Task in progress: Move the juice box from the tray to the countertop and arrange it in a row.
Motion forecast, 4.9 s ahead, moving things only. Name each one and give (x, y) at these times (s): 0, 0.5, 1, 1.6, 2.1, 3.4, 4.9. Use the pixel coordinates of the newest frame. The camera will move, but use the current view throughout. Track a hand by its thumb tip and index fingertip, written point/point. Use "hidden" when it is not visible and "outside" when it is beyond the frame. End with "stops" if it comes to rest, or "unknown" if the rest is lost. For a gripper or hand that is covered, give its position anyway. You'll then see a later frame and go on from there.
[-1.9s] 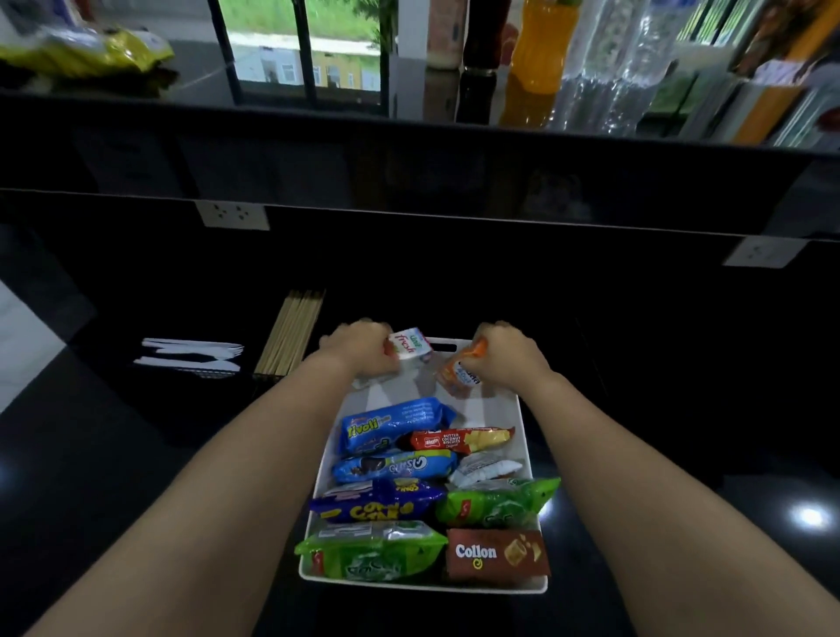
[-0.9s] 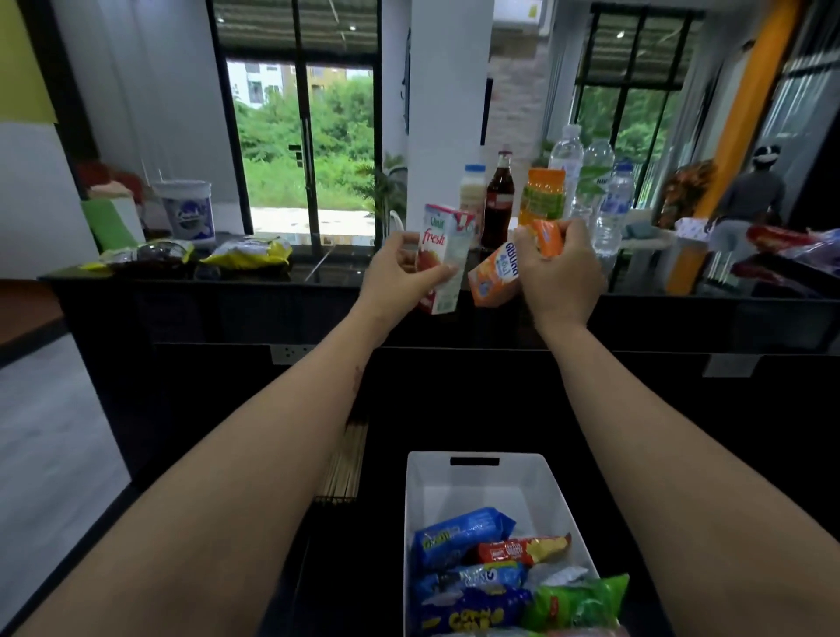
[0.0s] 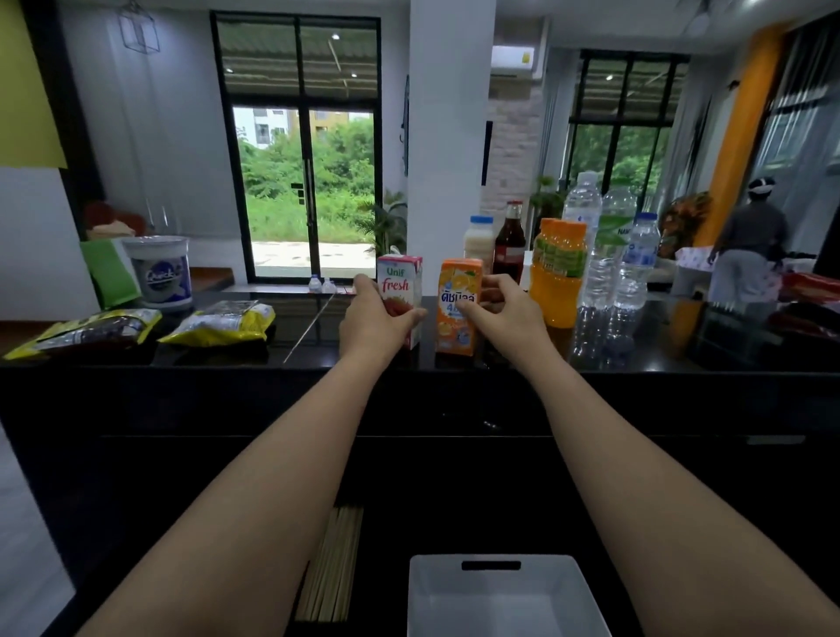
white and pink Unif juice box: (399, 299) (400, 297) (402, 293) (404, 276) (406, 272) (419, 271) (412, 270)
orange drink carton: (458, 306) (460, 299) (460, 295) (448, 280) (443, 274) (443, 272) (448, 266)
left hand: (424, 309)/(382, 295) (420, 310)/(382, 289) (418, 306)/(384, 286) (420, 289)/(386, 268) (421, 283)/(390, 265) (419, 271)/(414, 235) (373, 269)/(353, 245)
right hand: (456, 302)/(473, 283) (461, 295)/(476, 273) (438, 297)/(481, 273) (432, 281)/(464, 262) (427, 275)/(464, 251) (447, 270)/(441, 231) (414, 268)/(424, 237)

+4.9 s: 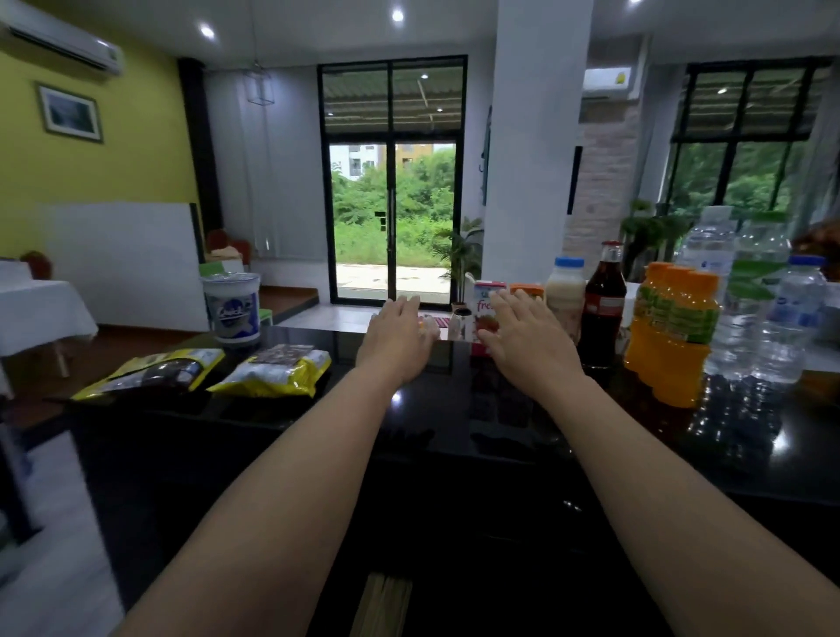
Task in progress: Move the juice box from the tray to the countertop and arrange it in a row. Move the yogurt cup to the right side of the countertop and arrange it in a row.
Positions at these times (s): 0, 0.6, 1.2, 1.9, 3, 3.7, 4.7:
white and blue yogurt cup: (234, 309) (234, 309) (242, 305) (290, 277) (422, 327) (441, 316) (439, 316)
left hand: (432, 321)/(413, 291) (233, 303)/(218, 266) (220, 293)/(208, 263) (266, 261)/(263, 242) (427, 352)/(406, 322) (435, 333)/(419, 311) (426, 323)/(423, 302)
right hand: (480, 322)/(494, 285) (255, 311)/(290, 277) (219, 317)/(253, 306) (270, 284)/(305, 260) (413, 318)/(430, 288) (434, 308)/(448, 280) (440, 302)/(460, 268)

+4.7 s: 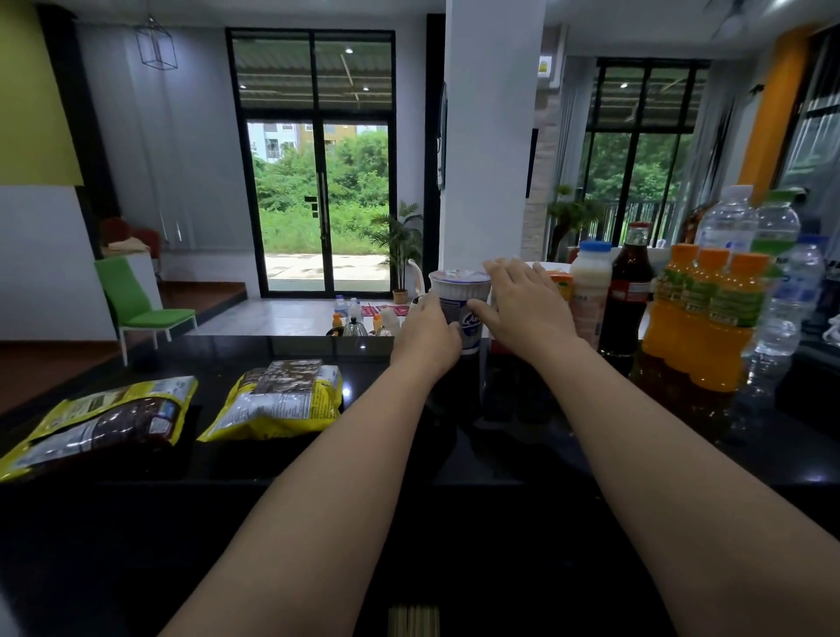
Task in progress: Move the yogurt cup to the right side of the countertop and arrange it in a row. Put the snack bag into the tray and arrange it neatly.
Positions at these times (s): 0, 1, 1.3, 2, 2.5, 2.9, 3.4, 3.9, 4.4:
yellow and brown chocolate snack bag: (102, 424) (102, 424) (113, 422) (163, 436) (194, 443) (227, 472) outside outside outside
yellow snack bag with red lettering: (278, 401) (278, 401) (257, 386) (321, 385) (344, 409) (357, 441) (502, 581) outside outside
left hand: (455, 320)/(444, 296) (147, 397)/(126, 362) (136, 428)/(113, 396) (197, 503)/(168, 391) (167, 490)/(193, 393) (161, 521)/(197, 429) outside outside outside
right hand: (470, 296)/(487, 255) (218, 419)/(226, 362) (206, 421)/(249, 400) (318, 424)/(333, 355) (334, 465)/(340, 386) (387, 495)/(351, 427) outside/(522, 609) outside outside

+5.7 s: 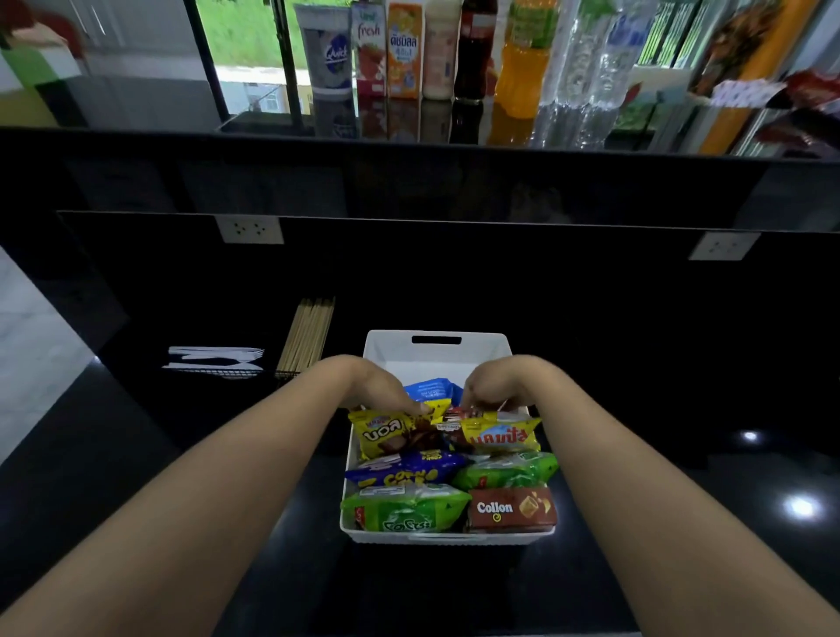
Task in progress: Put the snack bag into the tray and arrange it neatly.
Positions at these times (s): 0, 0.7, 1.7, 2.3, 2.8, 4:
yellow snack bag with red lettering: (491, 433) (477, 418) stops
blue cookie pack with yellow lettering: (423, 395) (423, 395) (407, 407) (427, 382) (426, 368) (432, 367)
red biscuit pack: (462, 412) (462, 412) (485, 407) (443, 351) (444, 351) (455, 348)
left hand: (433, 412)/(404, 415) (421, 361)/(407, 356) (421, 409)/(407, 375) (408, 383)/(426, 347) (401, 358)/(428, 333) (422, 363)/(426, 353)
right hand: (467, 400)/(471, 410) (466, 395)/(475, 385) (476, 417)/(482, 397) (456, 363)/(457, 344) (460, 356)/(451, 340) (466, 413)/(476, 412)

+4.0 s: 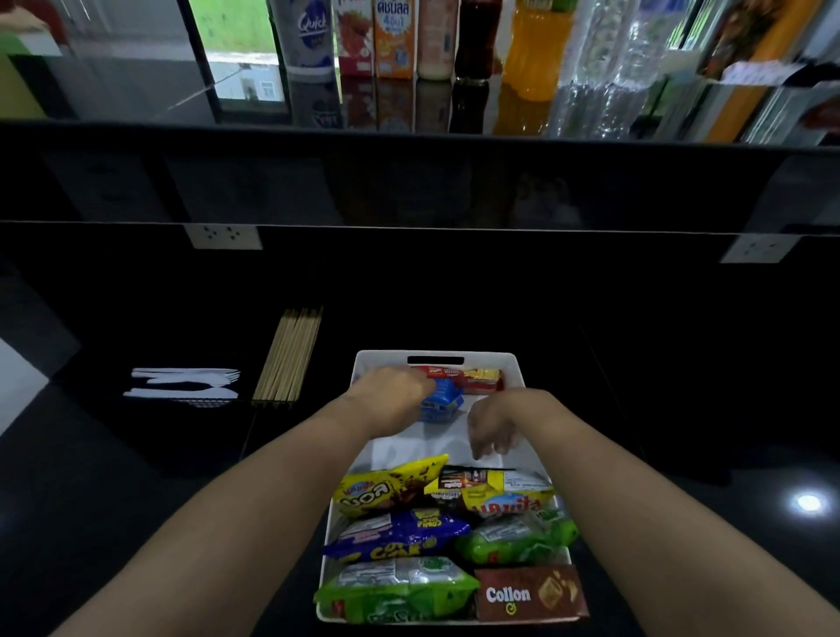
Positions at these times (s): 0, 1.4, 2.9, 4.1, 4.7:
yellow snack bag with red lettering: (491, 491) (491, 491) (491, 491) (491, 491) (474, 497)
blue cookie pack with yellow lettering: (430, 398) (404, 379) stops
blue Oreo pack: hidden (425, 437) (426, 415) (417, 406) (417, 403)
silver-white snack packet: hidden (491, 442) (469, 390) stops
left hand: (418, 394)/(424, 380) (403, 426)/(411, 390) (395, 408)/(422, 373) (414, 411)/(402, 407) (412, 448)/(421, 412)
right hand: (471, 450)/(483, 448) (484, 443)/(476, 406) (484, 394)/(475, 357) (469, 434)/(442, 408) (495, 451)/(470, 416)

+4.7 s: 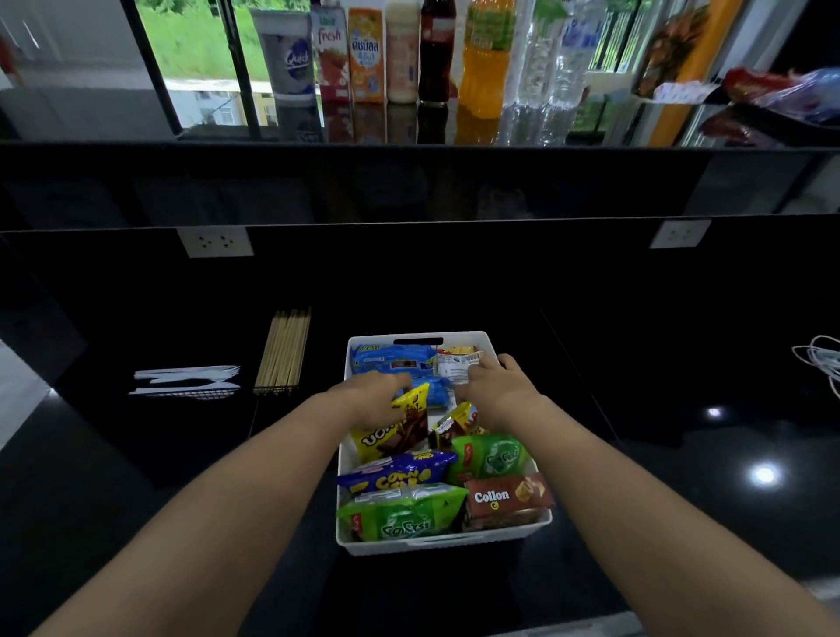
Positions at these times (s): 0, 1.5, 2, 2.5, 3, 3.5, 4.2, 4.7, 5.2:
yellow and brown chocolate snack bag: (392, 424) (396, 399) (395, 390) stops
yellow snack bag with red lettering: (459, 423) (455, 399) (458, 386) (453, 390) (450, 393) (459, 391) (453, 384) stops
purple corn snack bag: (396, 472) (396, 472) (396, 472) (396, 472) (396, 472) (396, 472) (407, 441) (400, 435) (397, 431)
green snack bag: (490, 457) (490, 457) (490, 457) (490, 457) (490, 457) (490, 457) (479, 441) (482, 414) (471, 432)
left hand: (405, 407)/(410, 380) (370, 383)/(369, 367) (370, 386)/(397, 354) (391, 397)/(402, 348) (392, 398)/(396, 341) (446, 421)/(440, 373) (412, 422)/(418, 375) (382, 373)/(392, 377) (405, 389)/(369, 398)
right hand: (475, 408)/(452, 382) (471, 385)/(468, 362) (469, 366)/(468, 347) (449, 394)/(452, 349) (452, 394)/(454, 347) (469, 406)/(465, 381) (479, 431)/(468, 401) (488, 369)/(516, 338) (463, 379)/(501, 415)

